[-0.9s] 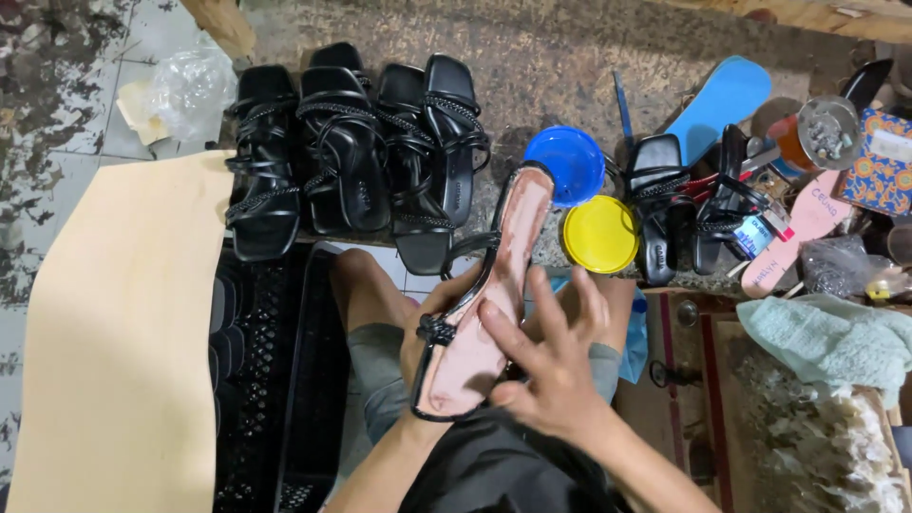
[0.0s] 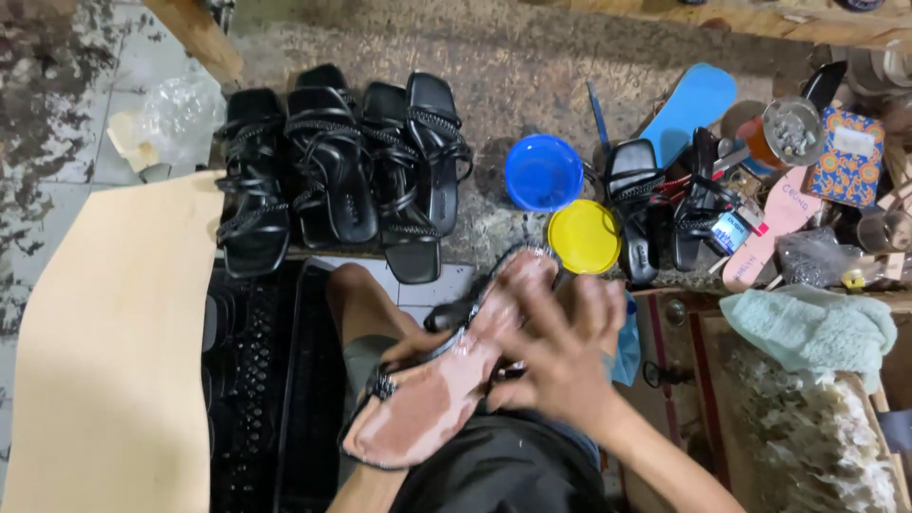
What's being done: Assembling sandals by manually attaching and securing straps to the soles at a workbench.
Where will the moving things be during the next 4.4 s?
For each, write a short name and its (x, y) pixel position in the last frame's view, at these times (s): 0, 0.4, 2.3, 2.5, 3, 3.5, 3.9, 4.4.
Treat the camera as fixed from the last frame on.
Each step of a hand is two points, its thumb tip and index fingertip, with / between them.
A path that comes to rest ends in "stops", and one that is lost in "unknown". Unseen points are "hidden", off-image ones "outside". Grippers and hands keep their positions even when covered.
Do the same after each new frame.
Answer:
black strappy sandal with pinkish-brown sole: (450, 363) (438, 339) (453, 301) (449, 284) (435, 277) (475, 283) (476, 307) (442, 346)
left hand: (441, 316)/(479, 327) (439, 296)/(474, 298) (451, 280)/(508, 265) (459, 250)/(492, 240) (441, 239)/(471, 241) (461, 267)/(488, 270) (460, 305)/(471, 287) (425, 294)/(440, 280)
right hand: (490, 406)/(481, 322) (472, 364)/(475, 289) (459, 372)/(465, 290) (457, 377)/(459, 303) (543, 202)/(553, 188) (471, 409)/(455, 332) (473, 410)/(479, 310) (489, 340)/(500, 282)

